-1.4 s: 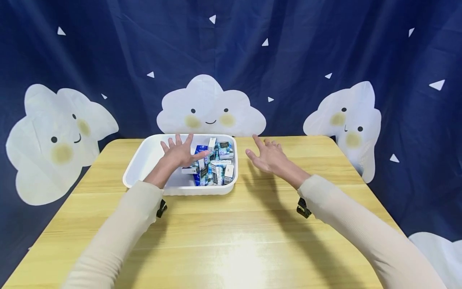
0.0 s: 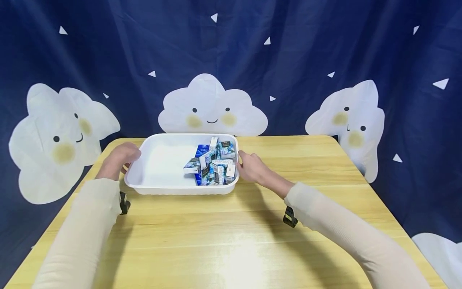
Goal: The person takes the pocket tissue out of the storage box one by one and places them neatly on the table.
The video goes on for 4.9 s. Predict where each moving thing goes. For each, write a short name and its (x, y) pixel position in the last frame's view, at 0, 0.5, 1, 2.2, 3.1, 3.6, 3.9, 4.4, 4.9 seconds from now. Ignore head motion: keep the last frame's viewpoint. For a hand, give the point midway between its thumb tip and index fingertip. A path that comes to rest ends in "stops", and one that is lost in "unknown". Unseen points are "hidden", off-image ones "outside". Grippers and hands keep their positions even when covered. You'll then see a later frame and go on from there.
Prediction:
right hand: (236, 157) (234, 160) (235, 159) (236, 158) (235, 155) (223, 154) (212, 159) (201, 169) (203, 176)

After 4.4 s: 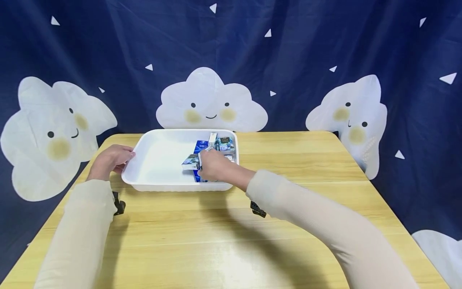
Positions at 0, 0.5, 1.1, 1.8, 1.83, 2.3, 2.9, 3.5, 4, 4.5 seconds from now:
blue-green printed pocket tissue pack: hidden hidden hidden (211, 176) (211, 176) (216, 163) (235, 144) (251, 151) (255, 163) (256, 163)
right hand: (199, 165) (202, 172) (203, 173) (205, 171) (205, 171) (212, 157) (233, 136) (250, 147) (255, 157) (257, 159)

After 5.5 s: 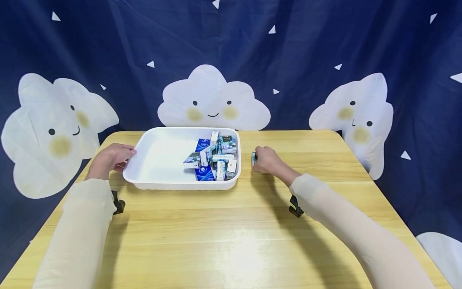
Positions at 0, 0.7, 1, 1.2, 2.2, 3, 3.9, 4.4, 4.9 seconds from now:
right hand: (256, 162) (255, 156) (255, 155) (255, 156) (255, 156) (245, 148) (226, 159) (227, 167) (227, 168)

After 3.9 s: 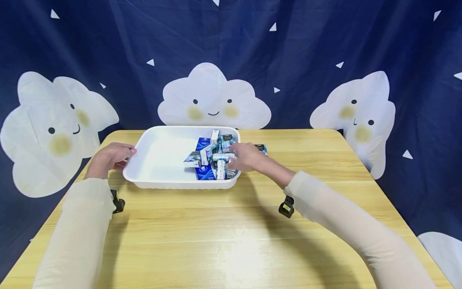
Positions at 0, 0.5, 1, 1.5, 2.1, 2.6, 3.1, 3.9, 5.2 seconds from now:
blue-green printed pocket tissue pack: (231, 170) (231, 167) (232, 167) (231, 163) (241, 148) (263, 146) (275, 150) (276, 158) (276, 157)
right hand: (226, 158) (228, 166) (228, 167) (229, 162) (241, 144) (264, 140) (276, 148) (276, 154) (281, 149)

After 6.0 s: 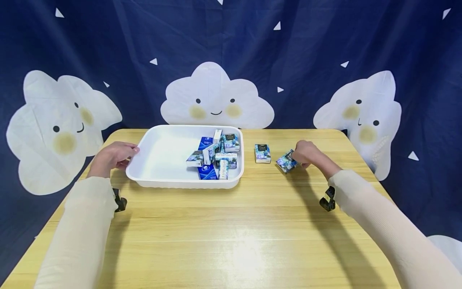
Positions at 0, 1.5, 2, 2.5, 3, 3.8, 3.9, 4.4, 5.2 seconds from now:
blue-green printed pocket tissue pack: (287, 161) (286, 161) (280, 155) (277, 154) stops
right hand: (298, 157) (289, 157) (284, 155) (280, 153) (280, 152) (279, 151) (279, 151) (277, 146) (252, 146)

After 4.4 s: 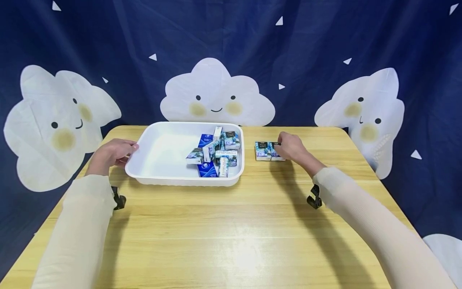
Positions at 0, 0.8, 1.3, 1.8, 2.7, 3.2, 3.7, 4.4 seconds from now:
right hand: (278, 144) (252, 144) (233, 149) (222, 159) (218, 160) (219, 161) (220, 160) (224, 162)

